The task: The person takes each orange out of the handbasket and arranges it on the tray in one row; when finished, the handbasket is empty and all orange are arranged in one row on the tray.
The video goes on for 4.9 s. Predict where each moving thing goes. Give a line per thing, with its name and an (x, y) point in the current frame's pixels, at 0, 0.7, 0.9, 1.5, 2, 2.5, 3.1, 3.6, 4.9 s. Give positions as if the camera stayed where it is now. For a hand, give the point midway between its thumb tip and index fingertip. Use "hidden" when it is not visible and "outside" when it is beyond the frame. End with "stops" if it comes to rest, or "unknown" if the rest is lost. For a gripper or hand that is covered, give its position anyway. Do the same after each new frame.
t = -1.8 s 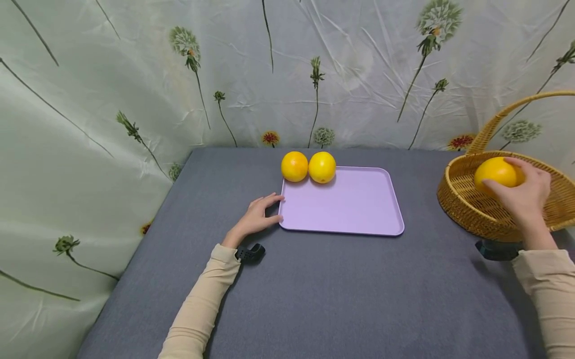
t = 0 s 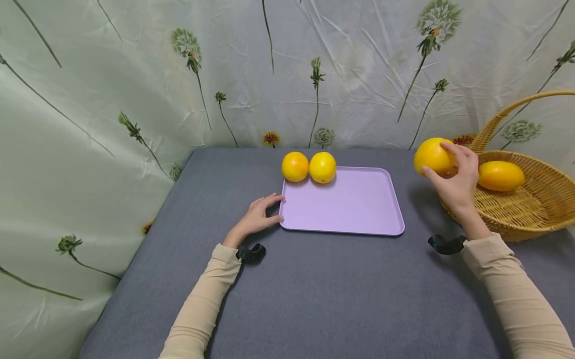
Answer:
orange: (434, 159) (403, 160) (397, 161) (379, 163) (364, 169) (355, 169) (349, 168) stops
right hand: (433, 155) (401, 159) (395, 158) (375, 161) (360, 166) (352, 165) (349, 164) (352, 163) (407, 145)

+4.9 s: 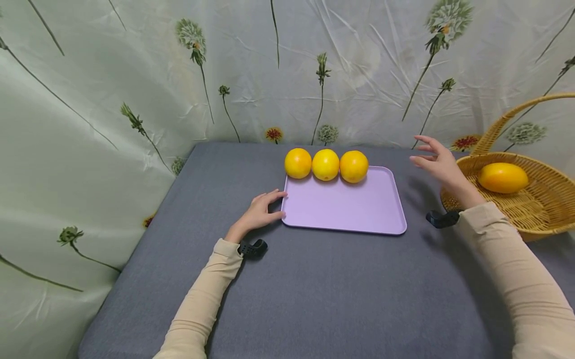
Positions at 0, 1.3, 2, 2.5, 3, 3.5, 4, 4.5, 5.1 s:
orange: (503, 177) (503, 177) (503, 177) (503, 177) (502, 177) (500, 177) (503, 169) (501, 166) (498, 164)
right hand: (412, 145) (509, 140) (537, 149) (526, 161) (505, 164) (503, 174) (508, 164) (506, 160) (500, 158)

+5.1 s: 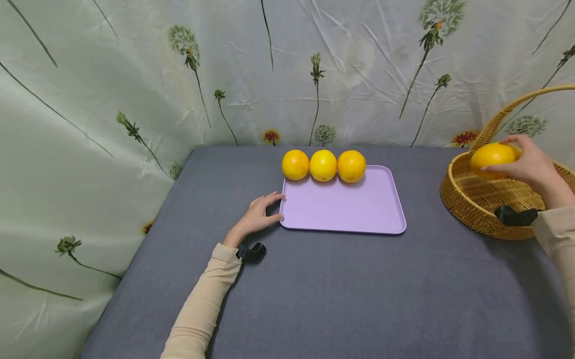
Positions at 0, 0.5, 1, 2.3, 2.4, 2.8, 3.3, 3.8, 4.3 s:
orange: (494, 161) (491, 158) (480, 156) (423, 160) (419, 161) (403, 165) (390, 170) (382, 170) (381, 168)
right hand: (499, 153) (493, 152) (477, 149) (424, 160) (419, 161) (403, 165) (389, 169) (382, 166) (381, 164)

